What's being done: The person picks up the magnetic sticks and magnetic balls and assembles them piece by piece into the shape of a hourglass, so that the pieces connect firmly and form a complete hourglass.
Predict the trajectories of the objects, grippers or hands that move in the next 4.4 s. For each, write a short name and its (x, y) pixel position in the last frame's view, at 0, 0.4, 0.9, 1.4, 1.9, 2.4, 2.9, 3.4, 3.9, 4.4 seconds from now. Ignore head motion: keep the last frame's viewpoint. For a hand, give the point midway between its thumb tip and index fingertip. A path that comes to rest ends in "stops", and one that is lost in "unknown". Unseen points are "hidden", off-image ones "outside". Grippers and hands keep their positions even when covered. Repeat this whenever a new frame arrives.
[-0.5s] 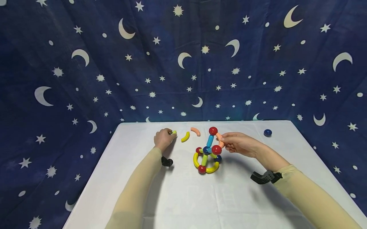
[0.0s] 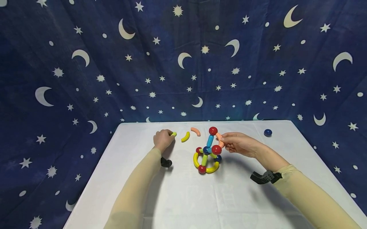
light green straight magnetic stick: (173, 135) (173, 135) (177, 132) (191, 138) (200, 143) (203, 145) (203, 145) (203, 145) (202, 148) (211, 155)
left hand: (173, 136) (173, 137) (178, 133) (193, 138) (201, 143) (205, 146) (199, 148) (200, 149) (194, 155) (194, 165)
right hand: (221, 141) (222, 141) (221, 141) (221, 141) (221, 141) (221, 141) (221, 141) (221, 141) (218, 137) (216, 130)

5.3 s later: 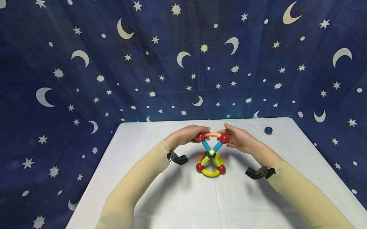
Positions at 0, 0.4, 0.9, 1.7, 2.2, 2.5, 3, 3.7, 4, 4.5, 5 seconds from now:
magnetic stick-and-ball hourglass structure: (211, 154) (211, 154) (210, 153) (203, 152) stops
light green straight magnetic stick: (212, 152) (212, 152) (213, 151) (209, 145) stops
dark blue magnetic ball: (268, 130) (268, 130) (268, 130) (268, 130) (268, 130) (268, 130) (268, 130) (268, 130) (267, 130) (267, 131) (247, 128)
left hand: (212, 133) (211, 134) (206, 136) (195, 144) (193, 143) stops
right hand: (222, 130) (225, 164) (222, 164) (209, 151) (209, 150) (227, 138) (262, 126) (276, 130) (273, 130) (273, 131) (251, 128)

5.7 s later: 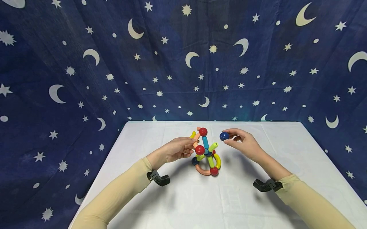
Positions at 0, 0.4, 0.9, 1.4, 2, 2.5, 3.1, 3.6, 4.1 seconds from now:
dark blue magnetic ball: (224, 136) (221, 140) stops
right hand: (225, 137) (222, 140) (220, 142) (219, 142) (220, 142) (222, 140) (224, 133) (212, 137) (207, 135)

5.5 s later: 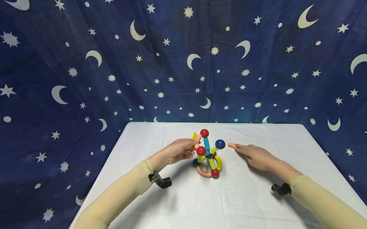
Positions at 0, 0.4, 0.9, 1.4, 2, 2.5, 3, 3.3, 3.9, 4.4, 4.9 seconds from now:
peach curved magnetic stick: (233, 146) (236, 149) (237, 150) (237, 150) (236, 151) (233, 142) (229, 133) (227, 131) (224, 132) (223, 132) (220, 134)
right hand: (241, 153) (243, 154) (240, 149) (239, 150) (237, 152) (232, 143) (227, 132) (226, 130) (223, 131) (222, 131) (219, 132)

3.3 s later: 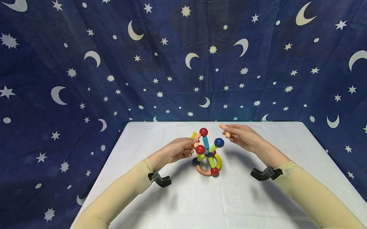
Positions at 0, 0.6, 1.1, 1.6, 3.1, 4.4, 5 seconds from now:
peach curved magnetic stick: (225, 130) (222, 131) (221, 131) (218, 132) stops
left hand: (199, 143) (199, 143) (199, 143) (199, 143) (198, 143) (204, 134) (206, 134)
right hand: (225, 128) (222, 129) (221, 130) (218, 131) (215, 131) (216, 132) (218, 165)

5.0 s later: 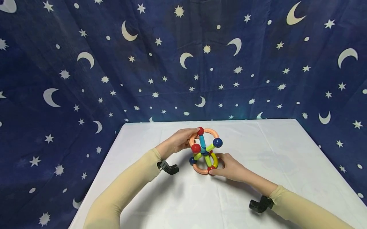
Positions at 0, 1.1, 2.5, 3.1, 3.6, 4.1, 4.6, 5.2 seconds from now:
magnetic stick-and-ball hourglass structure: (205, 153) (203, 152) (196, 150) stops
light green straight magnetic stick: (210, 148) (208, 146) (200, 140) (197, 139) stops
dark blue magnetic ball: (217, 142) (214, 140) (202, 131) (198, 130) stops
peach curved magnetic stick: (212, 132) (206, 131) (189, 130) (186, 131) stops
left hand: (202, 133) (195, 135) (186, 141) stops
right hand: (214, 163) (211, 163) (207, 155) (204, 154) (204, 154) (204, 153) (205, 144) (201, 136)

